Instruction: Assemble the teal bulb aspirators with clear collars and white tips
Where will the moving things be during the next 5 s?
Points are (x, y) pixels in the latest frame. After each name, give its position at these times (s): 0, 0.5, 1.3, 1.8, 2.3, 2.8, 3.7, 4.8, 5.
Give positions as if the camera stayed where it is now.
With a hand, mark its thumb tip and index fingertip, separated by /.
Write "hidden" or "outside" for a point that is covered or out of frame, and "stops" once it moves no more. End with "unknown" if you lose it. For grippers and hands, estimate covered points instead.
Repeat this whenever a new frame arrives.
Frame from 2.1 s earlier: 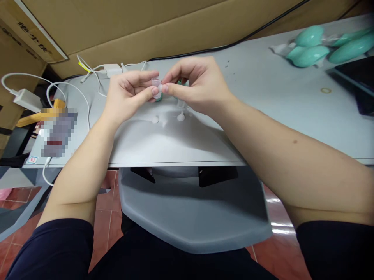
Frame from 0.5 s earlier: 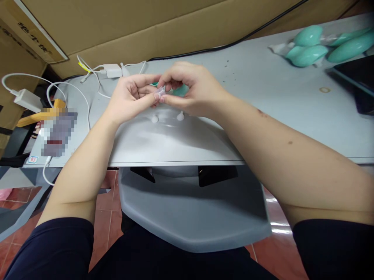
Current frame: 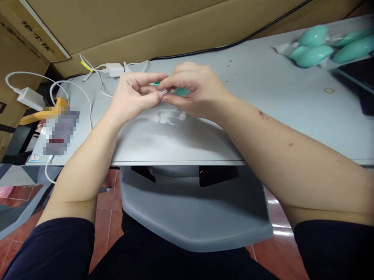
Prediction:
teal bulb: (157, 86) (158, 90) (155, 90) (152, 90) (146, 86) (144, 89) (145, 91) (141, 89) (139, 89)
clear collar: (164, 92) (177, 67) (172, 70) (174, 67) (169, 74) (167, 82) (167, 84) (159, 85) (157, 84)
left hand: (163, 91)/(166, 79) (161, 89)/(159, 70) (158, 86)/(154, 83) (158, 85)/(155, 82) (162, 84)/(158, 84) (162, 94)/(153, 81) (165, 92)/(154, 83) (160, 89)/(153, 83) (158, 88)/(151, 83)
right hand: (156, 97)/(156, 96) (175, 73)/(173, 70) (163, 76)/(171, 75) (165, 69)/(176, 73) (161, 80)/(172, 77) (160, 88)/(164, 83) (158, 93)/(169, 87) unknown

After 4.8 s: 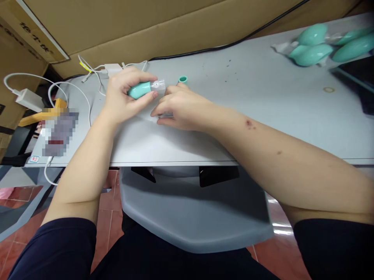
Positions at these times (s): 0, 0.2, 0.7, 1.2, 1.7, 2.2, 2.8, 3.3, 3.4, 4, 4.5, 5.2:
teal bulb: (140, 90) (138, 90) (138, 90) (141, 93) (143, 95) (147, 97) (159, 96) (161, 97) (163, 98) (162, 112) (157, 99) (159, 97)
clear collar: (158, 86) (156, 85) (157, 82) (158, 85) (159, 86) (161, 86) (156, 85) (157, 83) (165, 87) (168, 121) (163, 98) (155, 80)
white nozzle tip: (160, 118) (160, 117) (170, 77) (167, 82) (166, 85) (168, 84) (155, 77) (157, 73) (169, 81) (173, 127) (170, 95) (154, 69)
left hand: (159, 90)/(152, 83) (157, 89)/(150, 84) (156, 89)/(151, 85) (158, 90)/(156, 85) (160, 93)/(161, 88) (165, 91)/(164, 89) (160, 89)/(153, 85) (161, 90)/(153, 52) (164, 87)/(157, 52) (156, 106)/(171, 109) (158, 105)/(166, 98) (159, 90)/(136, 33)

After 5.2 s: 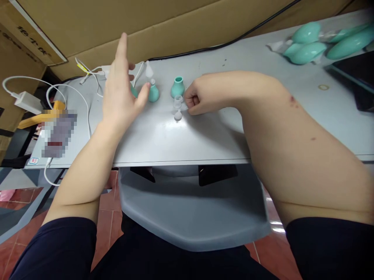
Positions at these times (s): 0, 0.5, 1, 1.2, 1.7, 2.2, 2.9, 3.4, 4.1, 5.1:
white nozzle tip: (178, 116) (177, 116) (169, 106) (159, 84) (158, 82) (159, 80) (159, 87) (161, 90) (161, 96) (160, 119)
left hand: (155, 91)/(131, 36) (168, 120)/(184, 113) (168, 109)/(161, 109) (157, 91)/(149, 90) (157, 85)/(153, 76) (157, 84)/(156, 77) (160, 86)/(157, 87) (160, 92)/(154, 97) (161, 97)/(155, 101) (153, 121)/(161, 120)
right hand: (198, 108)/(199, 111) (196, 110)/(196, 112) (190, 105)/(194, 103) (165, 86)/(180, 80) (156, 85)/(169, 86) (152, 85)/(163, 83) (153, 90)/(166, 84) (159, 94)/(162, 83) (158, 98)/(162, 90) (191, 110)/(191, 110)

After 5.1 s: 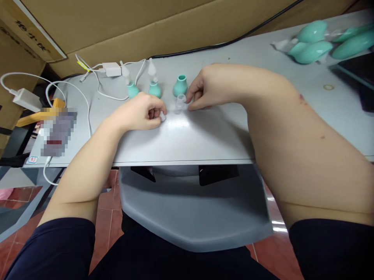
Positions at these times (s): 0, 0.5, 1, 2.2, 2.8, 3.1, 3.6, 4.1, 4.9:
clear collar: (181, 102) (180, 101) (170, 103) (161, 81) (162, 83) (163, 81) (165, 86) (163, 90) (164, 91)
left hand: (155, 120)/(163, 118) (163, 115)/(167, 106) (170, 110)/(169, 99) (166, 82)/(166, 69) (164, 88)/(166, 68) (164, 88)/(166, 69) (167, 89)/(164, 74) (167, 88)/(162, 79) (165, 88)/(164, 73)
right hand: (194, 109)/(193, 109) (190, 99)/(188, 98) (176, 109)/(177, 101) (161, 87)/(168, 83) (163, 87)/(171, 86) (157, 87)/(169, 77) (157, 93)/(161, 85) (155, 95)/(158, 89) (153, 95)/(156, 93)

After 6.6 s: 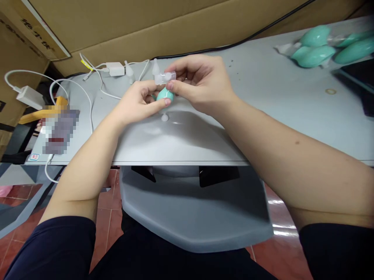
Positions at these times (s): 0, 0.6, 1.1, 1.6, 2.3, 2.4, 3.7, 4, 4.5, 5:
teal bulb: (165, 96) (151, 87) (149, 88) (149, 92) (151, 95) (151, 94) (143, 91) (144, 91) (145, 93) (146, 95)
clear collar: (165, 78) (173, 72) (170, 77) (169, 88) (170, 90) (170, 88) (162, 85) (162, 85) (162, 88) (163, 90)
white nozzle tip: (165, 117) (165, 117) (165, 117) (165, 117) (165, 117) (165, 117) (171, 82) (172, 82) (171, 86) (171, 88)
left hand: (175, 102)/(167, 98) (161, 84)/(158, 90) (163, 88)/(156, 86) (164, 95)/(157, 92) (167, 98)/(160, 91) (166, 96)/(160, 90) (161, 93)/(154, 87) (160, 95)/(157, 85) (161, 97)/(158, 87) (162, 99)/(161, 86)
right hand: (156, 85)/(168, 79) (165, 81)/(176, 71) (168, 85)/(170, 79) (168, 95)/(170, 89) (161, 100)/(168, 88) (160, 99)/(168, 87) (163, 90)/(171, 81) (163, 89)/(172, 80) (163, 94)/(173, 86) (166, 94)/(175, 89)

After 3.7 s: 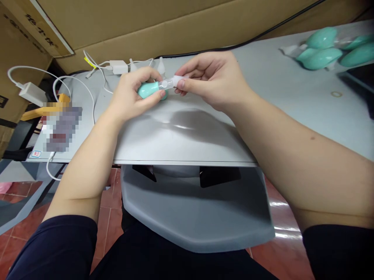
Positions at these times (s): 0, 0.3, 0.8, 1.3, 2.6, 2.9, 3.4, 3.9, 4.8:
teal bulb: (148, 89) (149, 90) (150, 92) (151, 93) (165, 105) (182, 85) (185, 84) stops
clear collar: (167, 84) (167, 84) (167, 87) (168, 89) (170, 90) (188, 69) stops
white nozzle tip: (178, 81) (178, 81) (176, 85) (177, 87) (176, 77) (195, 53) (190, 56) stops
left hand: (165, 92)/(158, 86) (165, 94)/(161, 84) (165, 96)/(162, 86) (167, 98)/(165, 85) (176, 95)/(169, 85) (188, 95)/(174, 75) (171, 118)/(147, 91) (132, 59)/(134, 67) unknown
right hand: (169, 89)/(177, 79) (169, 88)/(178, 79) (168, 92)/(178, 85) (171, 93)/(180, 88) (169, 108)/(165, 92) (181, 93)/(182, 78) (191, 88)/(188, 65) (221, 50)/(236, 37) (184, 71)/(190, 65)

